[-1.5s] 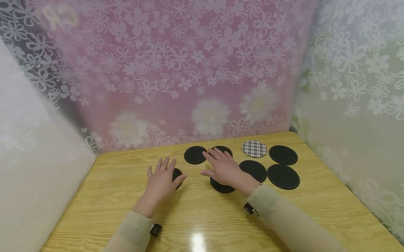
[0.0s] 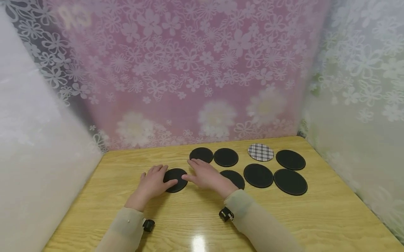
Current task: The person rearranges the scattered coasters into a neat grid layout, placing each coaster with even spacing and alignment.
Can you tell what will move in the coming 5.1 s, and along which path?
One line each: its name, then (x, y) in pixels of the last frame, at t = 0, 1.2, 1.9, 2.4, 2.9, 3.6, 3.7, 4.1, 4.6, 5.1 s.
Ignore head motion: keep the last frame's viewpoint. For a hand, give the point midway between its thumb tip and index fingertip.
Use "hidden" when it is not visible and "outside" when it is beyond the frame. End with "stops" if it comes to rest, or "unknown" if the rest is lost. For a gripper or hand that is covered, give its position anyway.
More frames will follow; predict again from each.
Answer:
round black coaster: (175, 180) (174, 181) (176, 180) (181, 179) (187, 179) stops
left hand: (176, 173) (173, 184) (174, 183) (178, 182) (184, 182) stops
right hand: (190, 168) (189, 180) (189, 181) (193, 179) (199, 179) (200, 181) stops

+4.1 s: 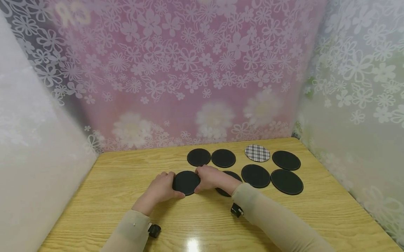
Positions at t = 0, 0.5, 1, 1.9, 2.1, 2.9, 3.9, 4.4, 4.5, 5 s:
left hand: (184, 186) (183, 186) (184, 185) (184, 164) (185, 160) (188, 154) (194, 160) stops
right hand: (199, 183) (199, 182) (199, 182) (209, 160) (211, 157) (211, 155) (211, 158) stops

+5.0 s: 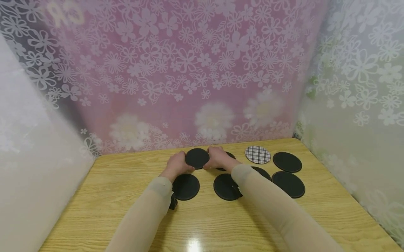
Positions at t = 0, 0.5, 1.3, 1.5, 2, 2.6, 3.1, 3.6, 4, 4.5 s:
round black coaster: (197, 158) (192, 157) (184, 161) (184, 161) (184, 163) stops
left hand: (194, 162) (189, 160) (182, 164) stops
right hand: (209, 160) (203, 158) (197, 161) (198, 161) (198, 162) (198, 163) (198, 163) (198, 163) (200, 163) (210, 161)

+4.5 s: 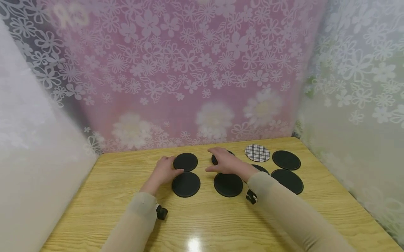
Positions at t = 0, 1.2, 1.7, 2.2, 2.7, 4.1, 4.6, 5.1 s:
round black coaster: (229, 184) (229, 184) (229, 184) (229, 184) (229, 184) (228, 181) (226, 181) (218, 179)
left hand: (184, 163) (218, 171) (224, 178) (224, 182) (226, 185) (224, 183) (221, 181) (214, 180)
right hand: (211, 159) (239, 181) (239, 184) (239, 186) (239, 186) (239, 184) (237, 183) (230, 180)

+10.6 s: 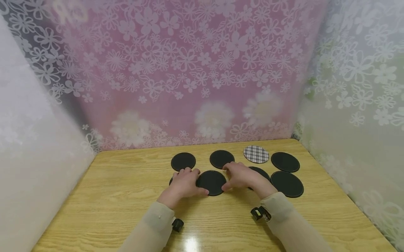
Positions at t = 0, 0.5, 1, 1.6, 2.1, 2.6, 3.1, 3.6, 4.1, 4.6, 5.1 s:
round black coaster: (222, 160) (222, 160) (222, 160) (222, 160) (222, 160) (223, 159) (222, 157) (219, 156) (211, 155) (209, 157) (208, 160)
left hand: (208, 184) (212, 170) (216, 157) (219, 160) (222, 163) (221, 163) (221, 161) (217, 159) (209, 158) (206, 160) (206, 162)
right hand: (227, 179) (234, 161) (236, 155) (234, 159) (234, 161) (234, 162) (233, 160) (230, 158) (222, 158) stops

